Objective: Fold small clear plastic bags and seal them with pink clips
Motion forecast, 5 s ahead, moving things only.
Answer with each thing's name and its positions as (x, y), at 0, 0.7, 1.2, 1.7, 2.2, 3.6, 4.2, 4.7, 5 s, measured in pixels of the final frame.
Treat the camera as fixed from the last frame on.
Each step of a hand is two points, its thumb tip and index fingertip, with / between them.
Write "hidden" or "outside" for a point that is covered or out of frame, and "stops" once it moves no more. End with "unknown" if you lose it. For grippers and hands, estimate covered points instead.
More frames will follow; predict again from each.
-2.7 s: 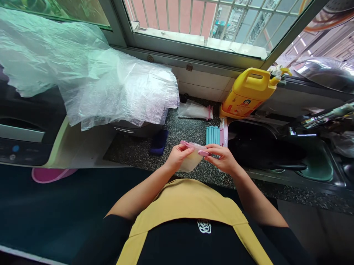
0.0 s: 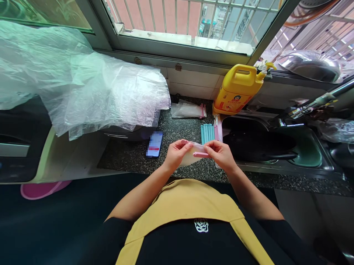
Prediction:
small folded clear plastic bag: (191, 155) (192, 154) (193, 153) (193, 152) (195, 151) (197, 151) (194, 149) (198, 143) (196, 145)
pink sealing clip: (202, 155) (201, 150) (198, 145) (197, 145) (198, 146) (197, 145) (198, 142) (204, 130) (200, 136)
left hand: (193, 143)/(191, 146) (191, 141)/(189, 146) (192, 143)/(191, 146) (189, 144)/(190, 146) (192, 143)/(190, 145) (198, 144)/(195, 147) (199, 150)/(196, 145) (195, 155)/(192, 159) (192, 148)/(192, 138)
right hand: (204, 147)/(204, 149) (205, 150)/(202, 145) (203, 147)/(204, 148) (203, 145)/(205, 148) (204, 147)/(206, 149) (196, 146)/(198, 149) (197, 143)/(199, 147) (206, 131)/(206, 134) (199, 138)/(202, 139)

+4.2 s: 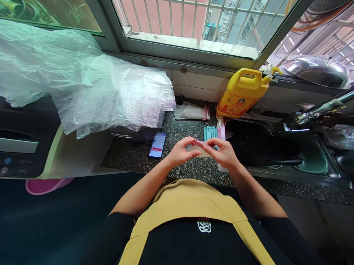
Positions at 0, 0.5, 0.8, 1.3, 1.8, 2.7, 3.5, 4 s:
small folded clear plastic bag: (198, 152) (202, 146) (200, 148) (200, 141) (196, 136) (200, 135) (196, 115) (194, 112)
pink sealing clip: (202, 145) (209, 133) (204, 139) (209, 130) (205, 124) (208, 131) (209, 119) (205, 112)
left hand: (203, 153)/(200, 147) (199, 157)/(196, 161) (196, 151)/(196, 141) (201, 126)/(194, 127) (197, 120)/(191, 122) (202, 144)/(203, 132) (188, 117)/(189, 118) (187, 110)/(187, 109)
right hand: (201, 145)/(203, 150) (210, 134)/(210, 137) (204, 141)/(206, 142) (203, 146)/(204, 139) (197, 148)/(199, 154) (209, 133)/(210, 135) (207, 121)/(209, 122) (204, 115)/(205, 114)

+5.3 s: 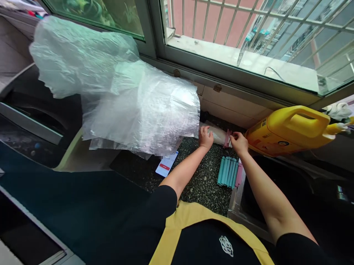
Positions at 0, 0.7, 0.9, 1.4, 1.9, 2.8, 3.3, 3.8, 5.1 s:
small folded clear plastic bag: (217, 135) (209, 135) stops
pink sealing clip: (227, 138) hidden hidden hidden hidden (233, 155) stops
large clear plastic bag: (147, 112) (147, 112) (147, 112) (145, 118) (220, 237) hidden hidden hidden (323, 262)
left hand: (211, 132)/(212, 128) (118, 111)/(120, 110) (110, 105)/(110, 103) (115, 93)/(115, 89) (157, 154)/(161, 148) (190, 179)/(193, 173) (195, 182)/(198, 178) outside/(241, 264) (224, 189)/(214, 187)
right hand: (230, 136)/(232, 134) (191, 120)/(191, 123) (186, 117)/(188, 122) (183, 102)/(187, 105) unknown

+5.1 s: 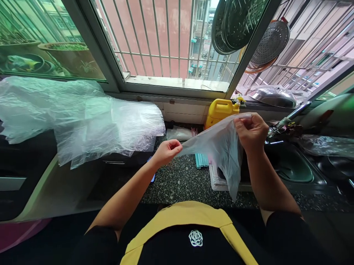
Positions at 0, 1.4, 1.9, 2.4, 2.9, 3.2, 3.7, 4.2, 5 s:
large clear plastic bag: (221, 146) (190, 147) (203, 162) (197, 162) (193, 164) (190, 159) (201, 148) (199, 155) (196, 151)
left hand: (184, 147)/(180, 151) (191, 126)/(189, 131) (191, 131)/(186, 124) (184, 125)/(186, 132) (191, 130)/(189, 138) (181, 137)/(186, 131) (184, 152)/(185, 156) (185, 156)/(186, 148) (191, 143)/(192, 147)
right hand: (234, 119)/(236, 122) (202, 147)/(199, 144) (226, 138)/(222, 139) (220, 140)/(219, 136) (207, 138)/(207, 130) (199, 127)/(202, 131) (209, 112)/(212, 116) (204, 120)/(210, 125) (195, 123)/(198, 127)

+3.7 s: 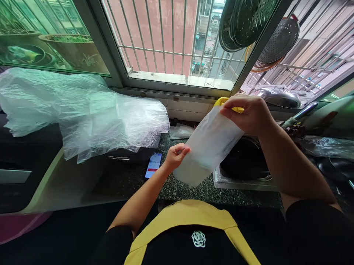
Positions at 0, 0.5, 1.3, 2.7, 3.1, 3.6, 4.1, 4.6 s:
large clear plastic bag: (209, 146) (208, 152) (204, 149) (198, 153) (190, 139) (185, 135) (187, 162) (201, 160)
left hand: (190, 149)/(190, 154) (192, 153)/(192, 146) (199, 140)/(199, 144) (194, 107)/(193, 111) (202, 110)/(193, 115) (184, 97)/(176, 103) (140, 161)/(139, 163) (199, 158)/(192, 144)
right hand: (220, 109)/(223, 114) (214, 117)/(220, 123) (204, 120)/(207, 124) (202, 149)/(202, 145) (202, 170)/(204, 169) (214, 168)/(213, 168) (236, 148)/(238, 150) (205, 147)/(208, 150)

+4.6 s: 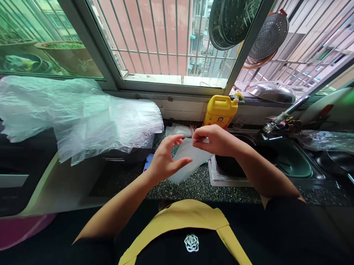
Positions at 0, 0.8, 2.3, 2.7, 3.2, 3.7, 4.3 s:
large clear plastic bag: (189, 158) (188, 146) (185, 151) (185, 144) (186, 157) (188, 147) (196, 144)
left hand: (187, 155)/(181, 142) (174, 132)/(172, 137) (197, 124)/(193, 129) (188, 114)/(185, 118) (195, 125)/(192, 129) (160, 165)/(161, 164) (172, 126)/(170, 128)
right hand: (193, 144)/(196, 147) (215, 131)/(213, 133) (195, 155)/(193, 143) (201, 169)/(201, 174) (194, 142)/(195, 139) (199, 140)/(200, 143) (217, 131)/(214, 132)

